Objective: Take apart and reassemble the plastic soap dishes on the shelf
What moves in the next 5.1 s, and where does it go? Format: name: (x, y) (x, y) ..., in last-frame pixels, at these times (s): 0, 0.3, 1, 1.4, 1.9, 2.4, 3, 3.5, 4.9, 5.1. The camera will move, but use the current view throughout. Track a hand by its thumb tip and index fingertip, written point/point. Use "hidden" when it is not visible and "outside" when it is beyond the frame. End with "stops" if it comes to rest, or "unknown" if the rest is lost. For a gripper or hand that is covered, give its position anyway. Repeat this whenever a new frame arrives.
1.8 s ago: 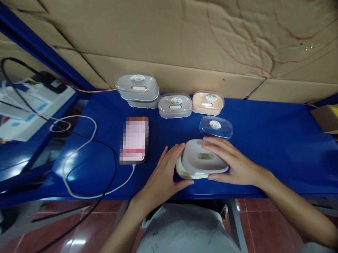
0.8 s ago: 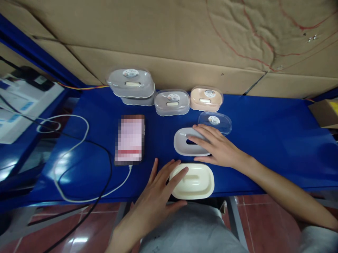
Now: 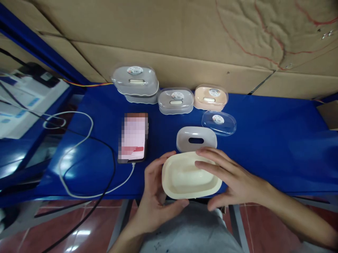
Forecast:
grey slotted soap dish insert: (196, 139) (211, 145) (215, 146) (196, 166) (194, 162) (190, 161) (197, 165) (192, 162) (196, 165) (195, 162)
cream soap dish base: (191, 175) (185, 172) (186, 169) (196, 166) (194, 161) (190, 160) (195, 163) (191, 159) (195, 162) (195, 160)
clear soap dish lid with sticker: (219, 122) (219, 122) (219, 122) (219, 122) (219, 122) (222, 132) (200, 164) (192, 160) (196, 163) (195, 163)
left hand: (187, 200)/(162, 157) (147, 169)/(174, 155) (159, 164)/(176, 153) (173, 158)/(189, 151) (174, 157)/(184, 149) (172, 157)/(179, 148) (176, 158)/(185, 147) (183, 163)/(181, 142) (170, 150)/(183, 143) (169, 151)/(182, 142)
right hand: (207, 207)/(194, 165) (202, 202)/(189, 159) (213, 168)/(210, 134) (200, 184)/(191, 155) (203, 191)/(193, 148) (221, 144)/(221, 122) (208, 186)/(200, 152) (205, 176)/(194, 151) (206, 184)/(200, 157) (204, 179)/(197, 161)

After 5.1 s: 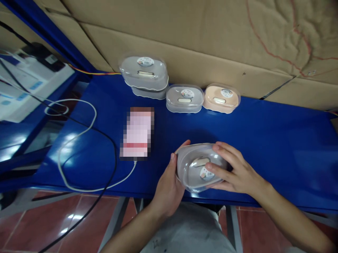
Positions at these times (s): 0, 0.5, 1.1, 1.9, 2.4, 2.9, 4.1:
grey slotted soap dish insert: (201, 166) (198, 167) (196, 175) (198, 174) (199, 175) (198, 174) (258, 109)
cream soap dish base: (201, 164) (200, 165) (194, 175) (201, 171) (206, 172) (205, 170) (258, 110)
clear soap dish lid with sticker: (203, 169) (203, 175) (205, 183) (206, 180) (217, 177) (216, 174) (261, 105)
left hand: (174, 151)/(188, 143) (181, 169)/(190, 149) (212, 215)/(196, 158) (195, 194)/(194, 150) (233, 224)/(206, 142) (220, 223)/(204, 141) (174, 182)/(184, 172)
right hand: (208, 184)/(204, 166) (209, 179)/(206, 172) (210, 187)/(216, 165) (204, 203)/(206, 166) (218, 217)/(219, 156) (211, 208)/(215, 153) (253, 114)/(265, 89)

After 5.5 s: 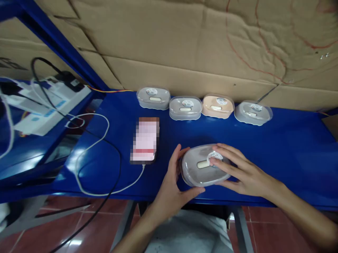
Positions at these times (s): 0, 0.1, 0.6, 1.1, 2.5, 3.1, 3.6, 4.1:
grey slotted soap dish insert: (205, 167) (205, 167) (207, 168) (205, 172) (213, 139) (213, 138) (200, 160) (198, 160)
cream soap dish base: (203, 165) (205, 166) (207, 166) (203, 170) (205, 177) (197, 172) (194, 168) (198, 159)
clear soap dish lid with sticker: (207, 164) (207, 165) (219, 157) (245, 136) stops
left hand: (203, 188)/(180, 146) (201, 186)/(185, 148) (196, 183)/(188, 150) (192, 189)/(194, 157) (192, 194)/(195, 160) (191, 194)/(180, 156) (194, 180)/(174, 148) (181, 161)/(178, 148)
right hand: (218, 180)/(210, 161) (216, 181)/(209, 160) (222, 177)/(218, 152) (247, 146)/(246, 129) (213, 153)/(210, 132) (214, 151)/(211, 142) (209, 176)/(205, 170) (214, 173)/(206, 162)

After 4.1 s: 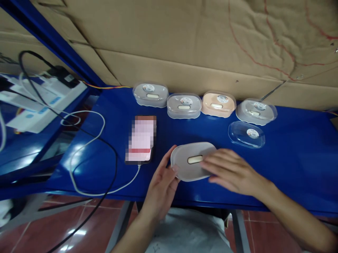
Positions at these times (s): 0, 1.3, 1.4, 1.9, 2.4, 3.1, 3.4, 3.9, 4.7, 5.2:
grey slotted soap dish insert: (194, 162) (198, 164) (198, 164) (198, 165) (198, 165) (214, 146) (303, 125) (294, 127) (297, 124) (297, 124)
cream soap dish base: (195, 160) (200, 161) (200, 161) (200, 162) (196, 163) (213, 145) (303, 126) (296, 129) (295, 124) (295, 124)
clear soap dish lid with sticker: (247, 135) (202, 162) (202, 162) (202, 163) (199, 161) (217, 142) (312, 121) (300, 124) (299, 121) (299, 121)
grey slotted soap dish insert: (184, 107) (184, 107) (184, 107) (184, 107) (184, 107) (184, 107) (184, 107) (184, 107) (184, 107) (186, 122)
cream soap dish base: (184, 107) (184, 107) (184, 107) (184, 107) (184, 107) (184, 107) (184, 107) (184, 107) (184, 107) (186, 120)
clear soap dish lid with sticker: (184, 103) (184, 103) (184, 103) (184, 103) (184, 103) (184, 103) (184, 103) (184, 103) (184, 103) (186, 117)
left hand: (177, 163)/(175, 147) (181, 160)/(189, 151) (181, 160)/(188, 151) (181, 163)/(188, 154) (172, 159)/(178, 149) (176, 168)/(172, 147) (178, 176)/(183, 164) (181, 178)/(187, 167) (182, 177)/(188, 167) (183, 181)/(189, 169)
right hand: (212, 176)/(204, 164) (203, 185)/(201, 150) (202, 183)/(202, 148) (201, 189)/(202, 148) (208, 186)/(203, 154) (222, 162)/(220, 138) (300, 137)/(327, 118) (294, 139)/(306, 122) (209, 123)/(199, 107) (192, 132)/(184, 118)

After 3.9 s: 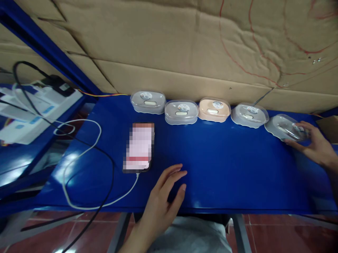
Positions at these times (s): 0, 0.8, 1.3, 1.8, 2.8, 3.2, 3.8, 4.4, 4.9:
grey slotted soap dish insert: (181, 113) (181, 113) (183, 128) (195, 176) (198, 173) (198, 177) (200, 155) (187, 149) (187, 149)
cream soap dish base: (181, 113) (181, 113) (183, 127) (193, 173) (199, 171) (193, 184) (193, 190) (195, 186) (195, 185)
clear soap dish lid with sticker: (181, 110) (181, 110) (184, 124) (205, 145) (188, 125) stops
peach slotted soap dish insert: (214, 111) (214, 111) (214, 111) (214, 111) (214, 111) (214, 111) (214, 111) (214, 112) (225, 135)
cream soap dish base: (213, 111) (213, 111) (213, 111) (213, 111) (213, 111) (213, 111) (213, 111) (220, 125) (225, 135)
clear soap dish lid with sticker: (215, 108) (215, 108) (215, 108) (215, 108) (215, 108) (215, 108) (215, 108) (215, 108) (227, 132)
left hand: (181, 185)/(187, 173) (182, 184)/(187, 173) (183, 188)/(188, 175) (192, 194)/(177, 158) (193, 206)/(172, 160) (191, 201)/(170, 158) (176, 205)/(182, 178) (185, 200)/(190, 179) (193, 201)/(205, 190)
right hand: (286, 141)/(295, 124) (206, 129)/(196, 114) (190, 138)/(182, 125) (209, 162)/(203, 144) (205, 194)/(191, 175) (208, 200)/(193, 176) (202, 175)/(195, 147) (202, 126)/(200, 106) (223, 147)/(225, 123)

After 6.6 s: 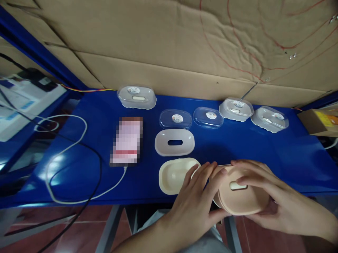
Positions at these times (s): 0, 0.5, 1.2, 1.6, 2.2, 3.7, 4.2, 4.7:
grey slotted soap dish insert: (236, 110) (236, 110) (232, 111) (237, 149) (221, 187) (248, 143) stops
cream soap dish base: (236, 110) (236, 110) (233, 112) (238, 148) (221, 184) (241, 203) (254, 187) (263, 176)
clear soap dish lid with sticker: (237, 107) (237, 107) (234, 107) (243, 145) (237, 122) (237, 120) stops
peach slotted soap dish insert: (242, 190) (231, 144) (214, 141) stops
cream soap dish base: (236, 186) (227, 184) (218, 171) stops
left hand: (229, 209)/(226, 172) (219, 197)/(222, 175) (221, 199)/(221, 179) (227, 198)/(199, 147) (226, 224)/(203, 161) outside/(225, 172) (167, 196)/(168, 178) (162, 188)/(169, 178)
right hand: (244, 209)/(232, 185) (232, 160)/(229, 138) (232, 120)/(235, 97) (243, 166)/(240, 131) (235, 131)/(233, 113) (247, 230)/(239, 180) unknown

